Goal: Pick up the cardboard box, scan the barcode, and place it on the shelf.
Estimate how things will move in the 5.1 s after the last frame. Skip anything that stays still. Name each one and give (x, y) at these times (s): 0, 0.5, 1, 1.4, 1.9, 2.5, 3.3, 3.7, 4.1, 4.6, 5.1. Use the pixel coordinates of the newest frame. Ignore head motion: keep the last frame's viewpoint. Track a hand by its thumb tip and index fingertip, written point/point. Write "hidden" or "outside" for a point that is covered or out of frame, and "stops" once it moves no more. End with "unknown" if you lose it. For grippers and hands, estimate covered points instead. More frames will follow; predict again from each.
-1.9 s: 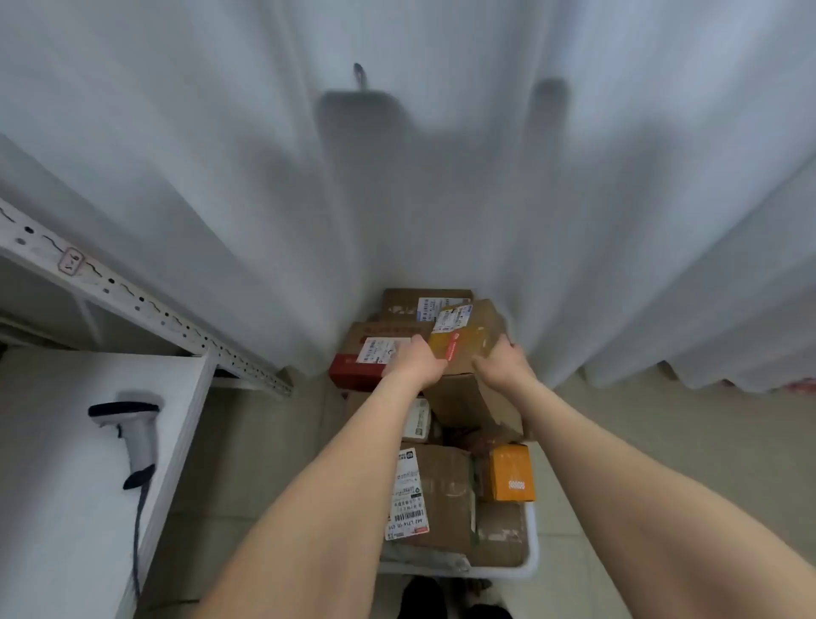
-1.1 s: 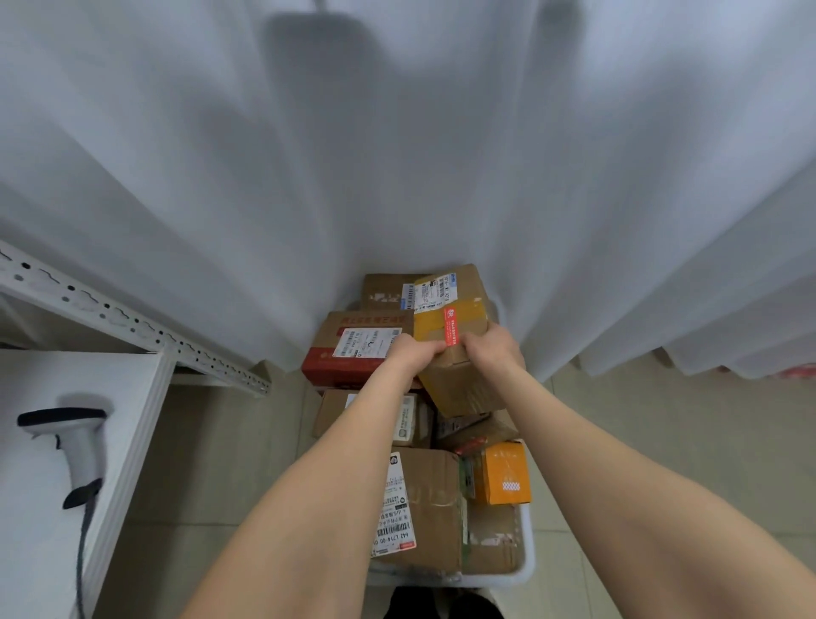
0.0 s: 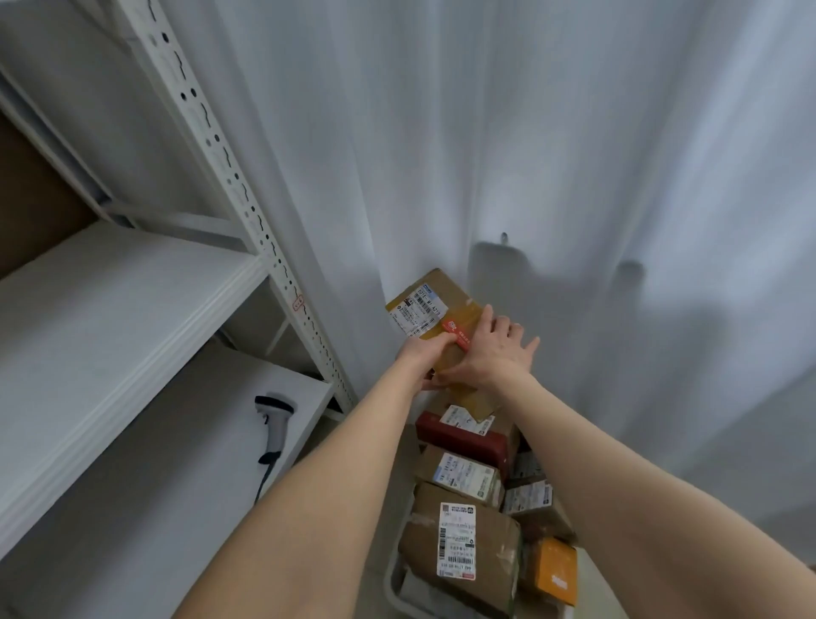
cardboard box with yellow tape and blue lettering: (444, 332) (396, 343) (336, 397) (351, 437) (289, 487) (255, 517) (194, 461) (209, 454) (210, 451) (237, 442) (254, 450)
gray corded barcode scanner: (274, 424) (274, 424) (274, 424) (274, 424) (274, 424) (274, 424) (274, 424) (274, 422) (280, 421) (307, 420) (314, 444)
left hand: (458, 336)/(448, 339) (354, 308)/(329, 315) (272, 336)/(262, 344) (290, 402)/(278, 390) (245, 495)/(223, 415) (201, 514)/(207, 451) (194, 479)/(140, 468) (207, 480)/(154, 467) (209, 485)/(160, 467) (235, 477)/(190, 444) (260, 486)/(202, 428)
right hand: (426, 378)/(489, 303) (394, 362)/(429, 291) (344, 401)/(364, 346) (330, 429)/(346, 356) (289, 493)/(274, 413) (247, 505)/(239, 459) (264, 451)/(286, 439) (269, 441)/(283, 428) (277, 437)/(283, 431) (296, 433)/(302, 432) (288, 452)/(301, 449)

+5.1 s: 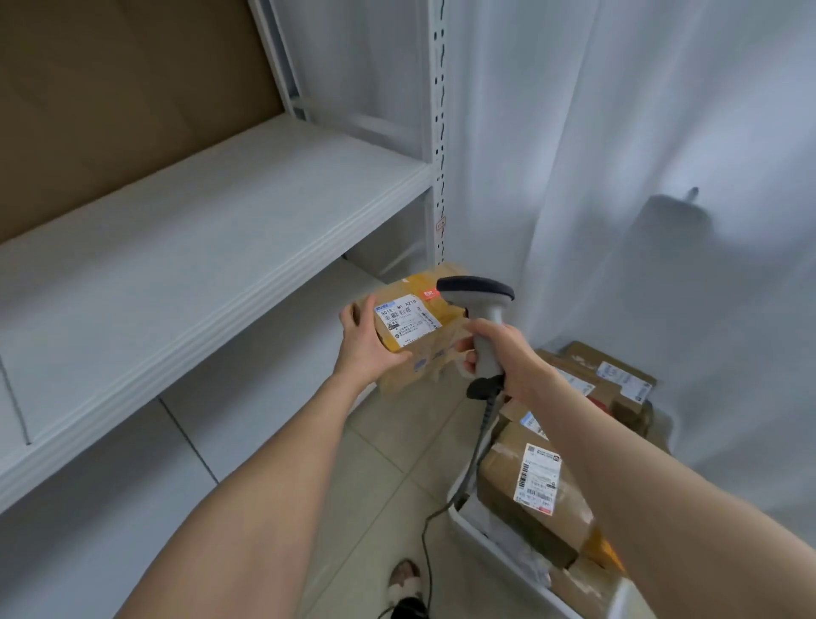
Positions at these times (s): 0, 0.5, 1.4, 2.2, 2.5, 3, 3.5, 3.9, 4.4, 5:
cardboard box with yellow tape and blue lettering: (413, 324) (464, 335) (468, 322) (457, 311) (450, 282) outside hidden hidden outside outside
gray corded barcode scanner: (482, 325) (543, 352) (594, 319) (587, 298) (614, 238) outside outside outside outside outside
left hand: (414, 354)/(374, 295) (458, 367)/(418, 275) (452, 340)/(414, 242) (443, 330)/(395, 223) (430, 291)/(355, 178) outside unknown
right hand: (459, 326)/(464, 330) (512, 362)/(520, 364) (551, 326)/(548, 335) (541, 311)/(541, 326) (569, 246)/(577, 253) outside unknown

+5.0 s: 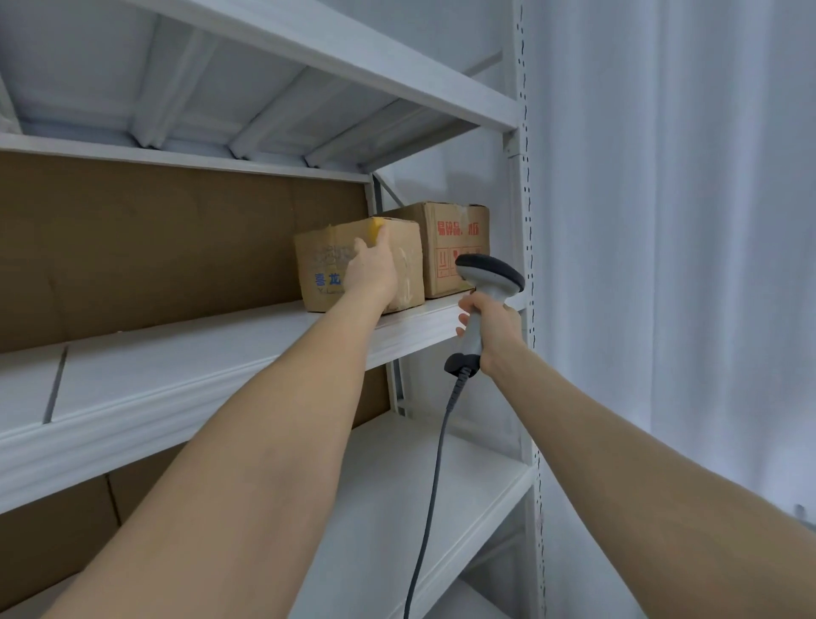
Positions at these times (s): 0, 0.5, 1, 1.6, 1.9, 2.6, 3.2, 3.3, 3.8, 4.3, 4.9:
cardboard box with yellow tape and blue lettering: (360, 265) (358, 264) (359, 283) stops
gray corded barcode scanner: (482, 309) (511, 326) (727, 462) outside outside outside outside outside outside outside outside
left hand: (380, 269)/(378, 220) (420, 283)/(412, 251) (602, 405)/(580, 373) outside outside outside outside outside outside outside outside
right hand: (461, 305)/(466, 305) (491, 323)/(493, 320) (705, 436)/(690, 446) outside outside outside outside outside outside outside outside

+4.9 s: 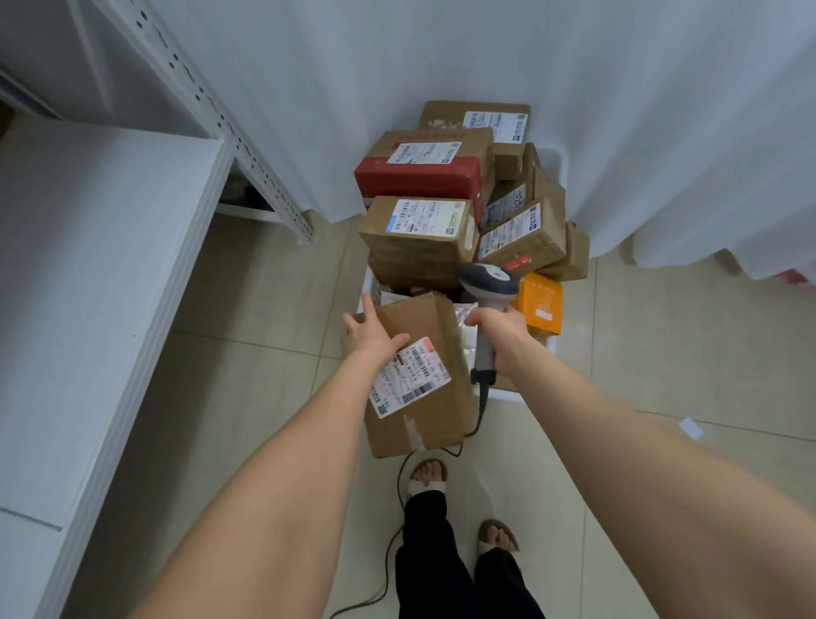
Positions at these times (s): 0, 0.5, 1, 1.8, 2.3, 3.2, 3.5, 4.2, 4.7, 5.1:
gray corded barcode scanner: (488, 314) (499, 346) (501, 330) (473, 290) (449, 137) hidden hidden hidden hidden hidden
cardboard box with green printed end: (411, 375) (419, 372) (420, 348) (357, 322) (123, 244) hidden hidden hidden hidden hidden
left hand: (405, 334)/(362, 295) (401, 328)/(357, 310) (366, 316)/(340, 336) (283, 275)/(263, 298) outside unknown
right hand: (463, 321)/(481, 311) (476, 351)/(491, 349) (476, 341)/(493, 327) (446, 303)/(464, 281) (373, 159)/(421, 110) unknown

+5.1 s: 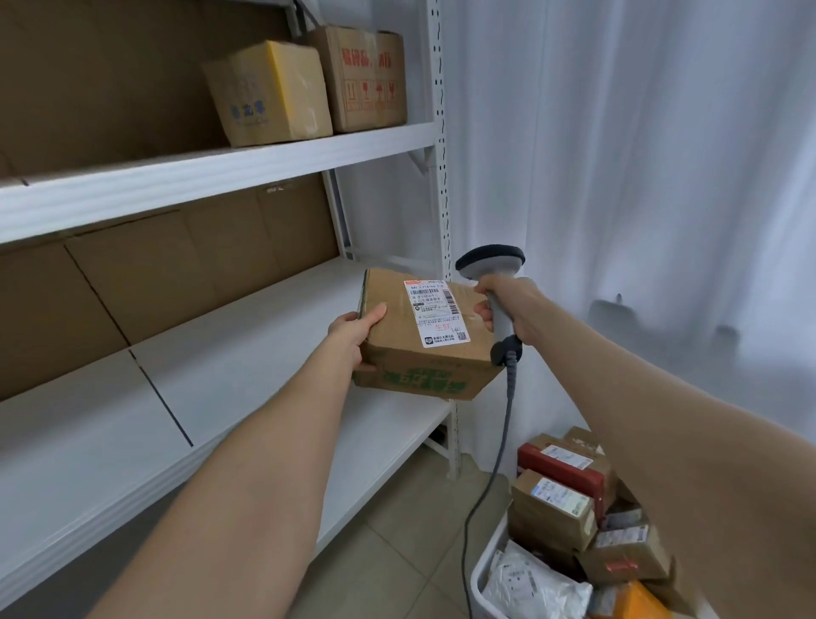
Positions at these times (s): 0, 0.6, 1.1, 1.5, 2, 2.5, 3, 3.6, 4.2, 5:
gray corded barcode scanner: (497, 296) (522, 226) (431, 123) (293, 82) (262, 80) (274, 101) (285, 112) (299, 122) (504, 261) (653, 488)
cardboard box with green printed end: (428, 333) (402, 212) (305, 68) (208, 84) (186, 89) (192, 90) (194, 94) (185, 92) (199, 91) (199, 91)
left hand: (389, 306)/(362, 315) (358, 143)/(328, 160) outside outside (173, 66)/outside (146, 61)/(141, 1) (162, 101)/(177, 40) (215, 90)/(198, 53) (447, 226)/(442, 209) (573, 455)/(566, 438)
right hand: (476, 294)/(479, 296) (498, 201)/(496, 215) (400, 84)/(397, 100) (243, 43)/(278, 69) (215, 52)/(255, 73) (233, 75)/(268, 96) (250, 92)/(285, 108) (269, 104)/(278, 111) (483, 239)/(486, 246) (636, 471)/(633, 471)

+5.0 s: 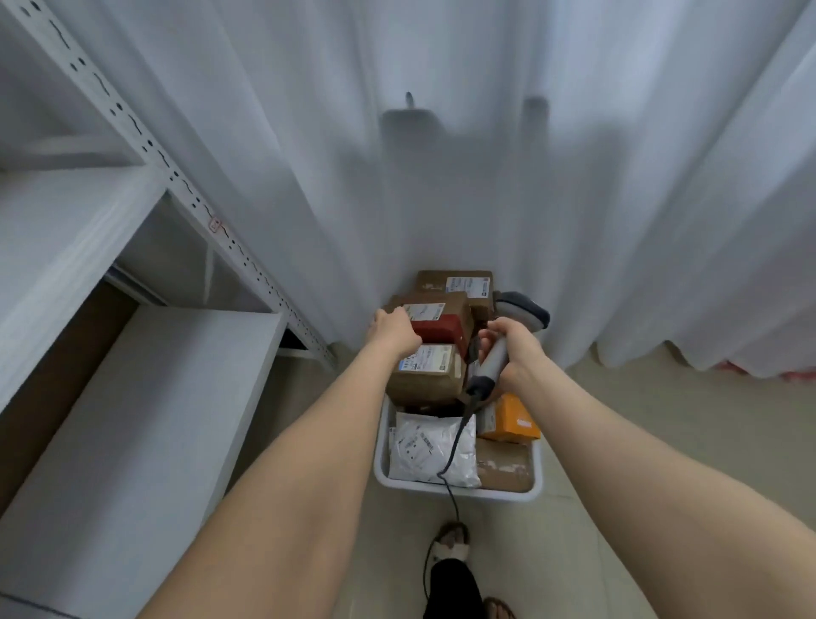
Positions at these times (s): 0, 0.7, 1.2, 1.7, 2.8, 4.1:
gray corded barcode scanner: (504, 340) (468, 363) (470, 362) (485, 339) (127, 398) outside
small narrow cardboard box with blue and white label: (423, 370) (421, 365) (418, 358) (403, 310) outside outside
left hand: (415, 339)/(403, 318) (403, 358)/(378, 357) (387, 345)/(373, 353) (362, 277)/(345, 280) outside outside
right hand: (483, 328)/(481, 330) (451, 355)/(462, 362) (451, 356)/(459, 360) (454, 316)/(458, 324) outside/(52, 369) outside

